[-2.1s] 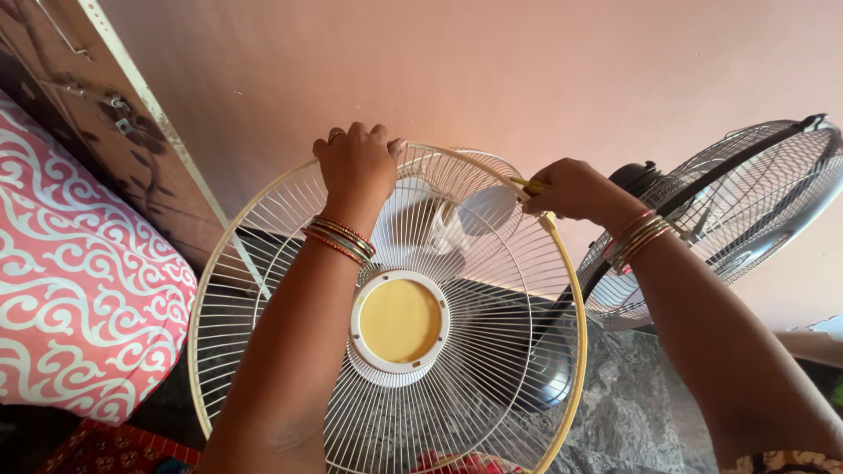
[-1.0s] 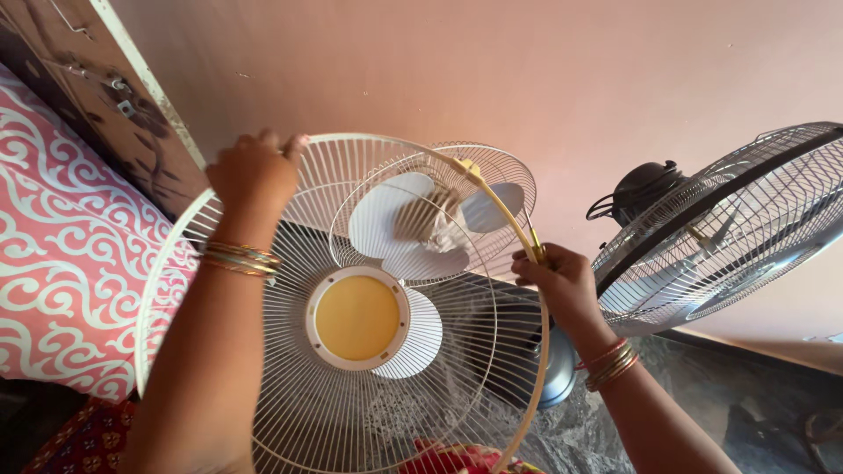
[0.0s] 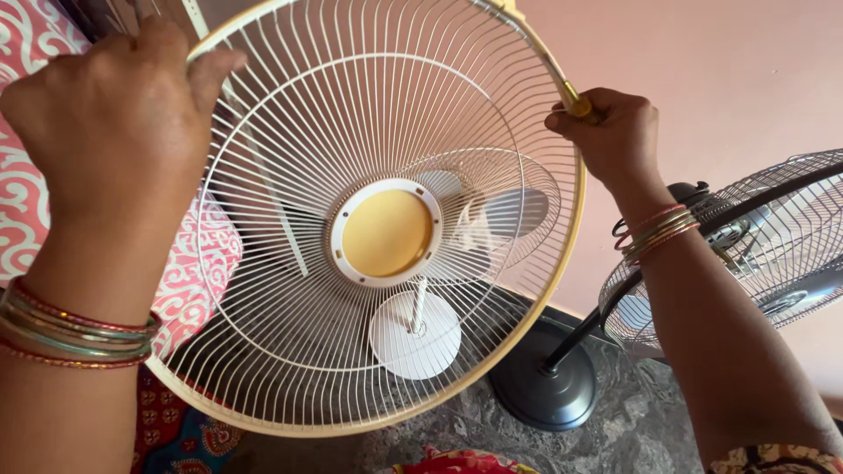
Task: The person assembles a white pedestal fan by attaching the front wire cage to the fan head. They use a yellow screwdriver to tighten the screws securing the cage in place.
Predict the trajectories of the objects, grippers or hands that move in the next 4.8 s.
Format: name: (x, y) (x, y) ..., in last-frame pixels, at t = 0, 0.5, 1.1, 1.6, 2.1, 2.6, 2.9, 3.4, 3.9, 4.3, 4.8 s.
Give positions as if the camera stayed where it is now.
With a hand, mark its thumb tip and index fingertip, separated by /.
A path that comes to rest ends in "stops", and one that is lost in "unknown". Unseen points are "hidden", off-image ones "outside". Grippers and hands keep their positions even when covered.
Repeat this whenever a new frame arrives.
white wire front fan cage with yellow rim: (379, 224) (335, 181) (318, 239) (346, 322) (298, 363) (303, 400) (316, 405) (303, 376) (360, 379) (357, 380) (353, 385)
yellow screwdriver: (570, 97) (554, 217) (553, 204) (379, 312) (449, 321) (482, 240) (510, 204) outside outside outside outside
beige cloth rag: (472, 224) (472, 224) (472, 224) (472, 224) (472, 224) (472, 224) (471, 209) (807, 75) (812, 184) stops
left hand: (226, 65)/(157, 82) (204, 44)/(140, 50) (82, 147)/(54, 190) (241, 265)/(249, 248) (296, 309)/(303, 298) (274, 365)/(282, 365) (276, 389)/(282, 386) (261, 380)/(262, 383) (317, 370)/(309, 383) (314, 382)/(306, 392) (307, 392)/(299, 396)
right hand: (551, 116)/(561, 105) (526, 210)/(529, 200) (511, 190)/(517, 180) (389, 290)/(382, 272) (442, 327)/(432, 314) (472, 252)/(474, 225) (500, 215)/(496, 204) outside outside outside outside

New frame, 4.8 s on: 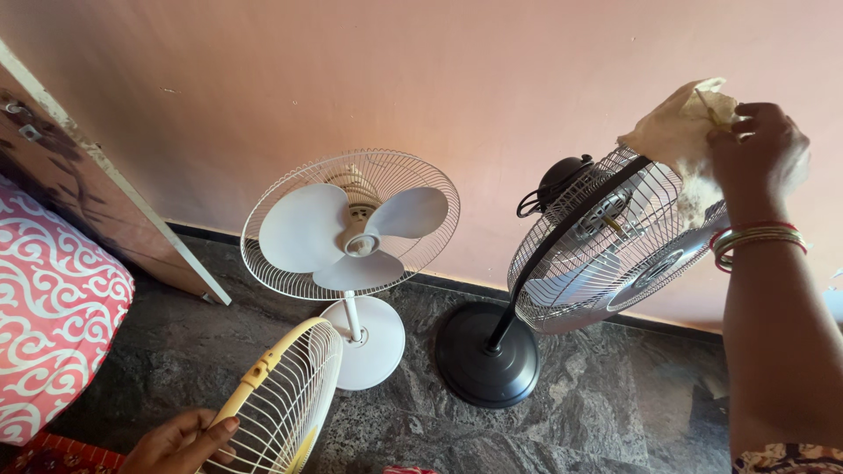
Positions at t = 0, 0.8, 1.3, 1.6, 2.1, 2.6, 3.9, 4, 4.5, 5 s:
white wire front fan cage with yellow rim: (281, 406) (285, 394) (289, 370) (335, 299) (356, 262) (356, 257) (366, 264) (368, 265) (366, 258) (368, 257)
left hand: (227, 423)/(223, 427) (217, 409)/(225, 413) (217, 328)/(230, 336) (213, 239)/(239, 244) (280, 202)/(286, 200) (275, 205)/(274, 193) (288, 233)/(287, 219) (291, 238)/(288, 223) (319, 251)/(285, 213) (316, 244)/(284, 206)
right hand: (719, 140)/(739, 121) (729, 150)/(773, 132) (475, 286)/(453, 285) (456, 292)/(417, 300) (467, 291)/(440, 279) (463, 285)/(445, 273) (454, 283)/(433, 274) (452, 281)/(432, 273) (458, 279)/(435, 269) (462, 279)/(441, 266)

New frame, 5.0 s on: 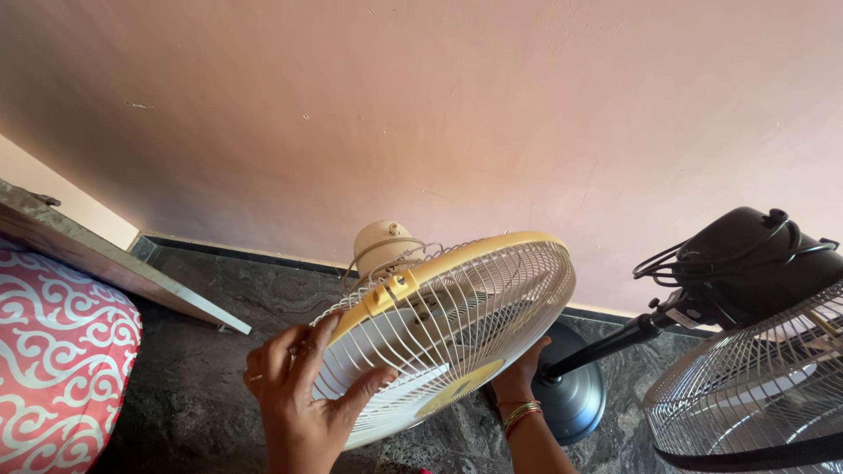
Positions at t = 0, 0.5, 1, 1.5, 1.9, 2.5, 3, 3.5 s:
white wire front fan cage with yellow rim: (437, 336) (438, 340) (436, 335) (442, 333) (443, 328) (419, 307) (422, 260) (432, 245)
left hand: (385, 380)/(331, 319) (397, 395)/(350, 333) (405, 402)/(352, 344) (407, 402)/(348, 347) (411, 399)/(347, 344) (348, 372)/(266, 316) (345, 390)/(339, 375) (350, 387)/(344, 378)
right hand: (549, 336)/(515, 312) (480, 348)/(493, 331) (524, 322)/(506, 311) (553, 300)/(533, 289) (558, 290)/(537, 274) (542, 298)/(523, 266) (556, 282)/(533, 253) (560, 290)/(527, 249)

